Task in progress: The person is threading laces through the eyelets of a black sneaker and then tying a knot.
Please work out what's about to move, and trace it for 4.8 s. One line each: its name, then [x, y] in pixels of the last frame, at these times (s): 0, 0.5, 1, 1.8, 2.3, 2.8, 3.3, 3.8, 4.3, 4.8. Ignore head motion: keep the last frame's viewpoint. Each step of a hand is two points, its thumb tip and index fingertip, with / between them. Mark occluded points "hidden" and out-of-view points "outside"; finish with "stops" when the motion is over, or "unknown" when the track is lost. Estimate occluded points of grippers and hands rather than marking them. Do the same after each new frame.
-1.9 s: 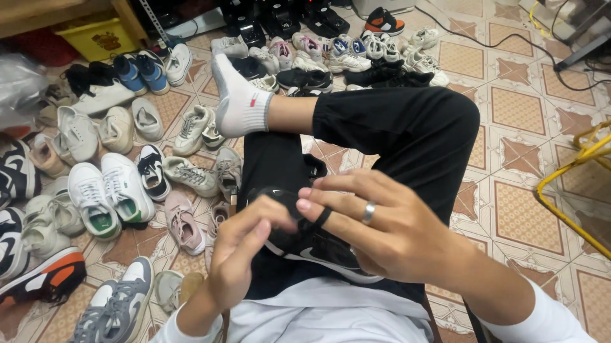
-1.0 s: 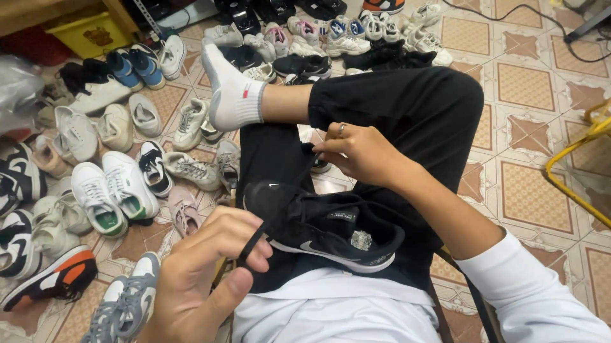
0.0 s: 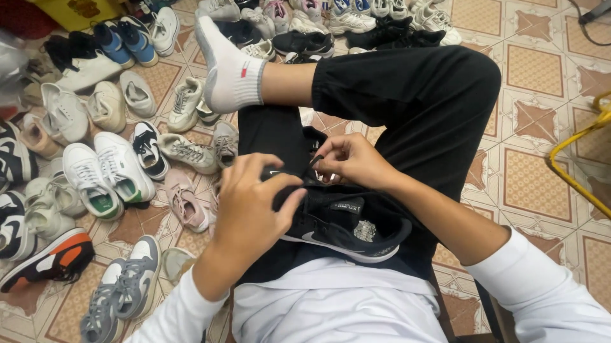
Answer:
black sneaker with white sole: [329, 219] [331, 222] [330, 221] [331, 217] [329, 222] [325, 231] [326, 225] stops
black shoelace: [311, 167] [314, 169] [318, 167] [322, 162] [316, 188] [311, 200] [310, 189] [312, 185] [313, 182] [312, 187]
left hand: [302, 192]/[299, 183] [309, 187]/[309, 183] [311, 182]/[311, 180] [313, 174]/[317, 173] [299, 201]/[305, 200] [297, 214]/[297, 216] [285, 205]/[290, 205] [297, 196]/[298, 197] [301, 186]/[300, 187] [302, 186]/[298, 187]
right hand: [313, 166]/[317, 164] [312, 174]/[316, 166] [314, 173]/[316, 166] [319, 167]/[320, 160] [313, 190]/[315, 181] [302, 203]/[305, 195] [304, 190]/[307, 184] [304, 187]/[307, 181] [310, 188]/[309, 184] [319, 196]/[316, 183]

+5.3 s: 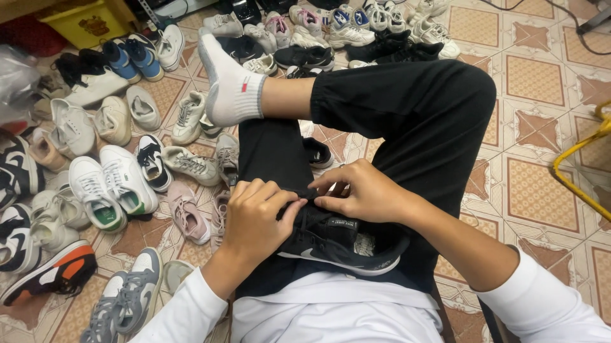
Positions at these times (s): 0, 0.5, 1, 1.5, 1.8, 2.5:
black shoelace: [309, 197] [314, 198] [313, 195] [320, 190] [320, 193] [307, 207]
left hand: [300, 199]/[295, 200] [301, 202]/[304, 206] [306, 198]/[315, 203] [318, 187]/[317, 194] [325, 196]/[323, 201] [314, 227]/[311, 228]
right hand: [317, 202]/[310, 192] [317, 198]/[311, 196] [317, 193]/[318, 199] [320, 186]/[318, 193] [318, 187]/[314, 193] [315, 187]/[311, 190]

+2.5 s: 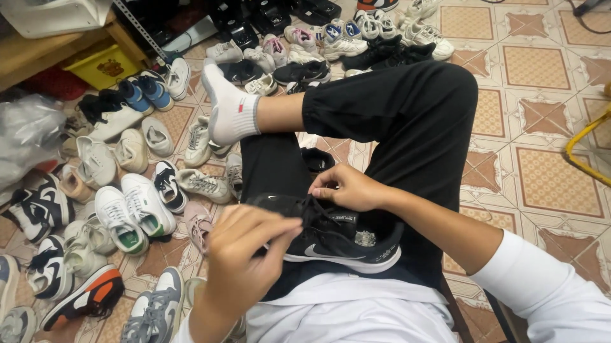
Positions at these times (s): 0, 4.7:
black sneaker with white sole: [327, 233] [320, 195]
right hand: [312, 193]/[310, 197] [335, 163]/[329, 166]

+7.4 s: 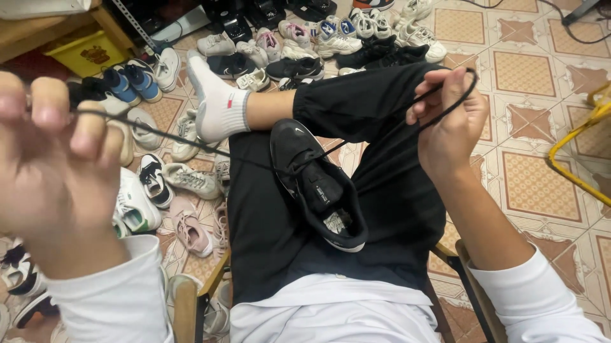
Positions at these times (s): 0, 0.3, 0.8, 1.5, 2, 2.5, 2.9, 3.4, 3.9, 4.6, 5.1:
black sneaker with white sole: [316, 185] [317, 186] [317, 183] [324, 179] [335, 178] [326, 178] [290, 156] [300, 167] [300, 167] [302, 172] [305, 173]
black shoelace: [310, 162] [335, 149] [384, 129] [331, 140] [329, 147] [322, 155] [305, 151] [308, 146] [309, 146] [304, 149] [311, 150]
left hand: outside/[27, 112] [150, 143]/[132, 138] [280, 202]/[279, 186] [311, 187]/[300, 178] [317, 157]/[300, 161] [336, 190]/[296, 166] [307, 176]/[253, 153] [309, 170]/[265, 150] [308, 168]/[264, 153] [311, 169]/[264, 153] [314, 174]/[270, 153]
right hand: [458, 69]/[425, 80] [418, 82]/[399, 92] [564, 35]/[550, 41] [436, 107]/[450, 75] [350, 130]/[342, 114] [344, 141]/[347, 113] [335, 151]/[345, 120] [328, 151]/[341, 120] [326, 153]/[332, 128] [322, 163]/[323, 137] [328, 154]/[332, 128]

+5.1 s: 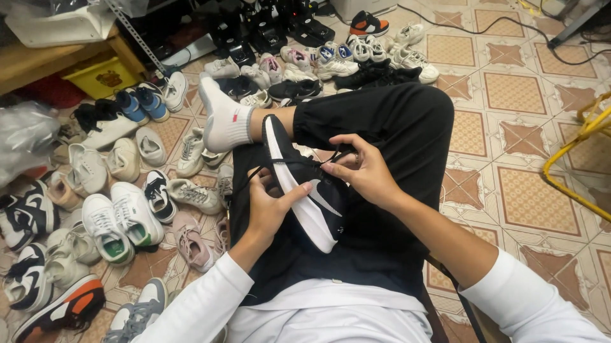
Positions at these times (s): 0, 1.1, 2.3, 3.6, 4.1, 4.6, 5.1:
black shoelace: [310, 164] [312, 166] [304, 163] [330, 155] [347, 150] [342, 153] [336, 165]
left hand: [313, 185]/[272, 167] [310, 185]/[279, 167] [321, 204]/[297, 174] [289, 185]/[285, 168] [289, 182]/[287, 167] [290, 178]/[291, 169] [298, 184]/[287, 187]
right hand: [325, 167]/[330, 143] [324, 173]/[329, 141] [314, 183]/[314, 154] [368, 146]/[375, 140] [421, 124]/[430, 121] [431, 123]/[437, 133] [404, 130]/[414, 142]

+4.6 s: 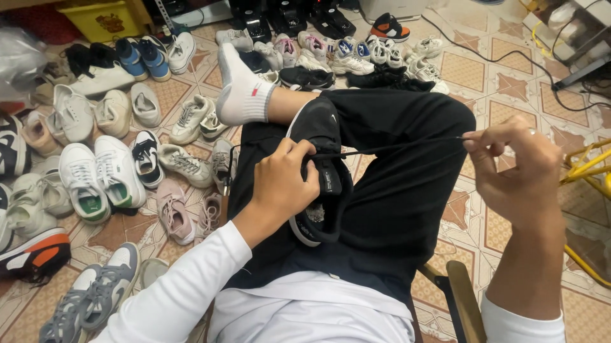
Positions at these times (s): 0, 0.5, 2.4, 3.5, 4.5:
black shoelace: [372, 150] [363, 160] [358, 169] [311, 154] [385, 115]
left hand: [310, 165]/[312, 156] [318, 172]/[305, 173] [311, 174]/[304, 153] [295, 151]/[288, 154] [310, 158]/[316, 163]
right hand: [472, 136]/[479, 147] [442, 138]/[451, 152] outside/[609, 167] [309, 182]/[300, 160] [498, 81]/[463, 34]

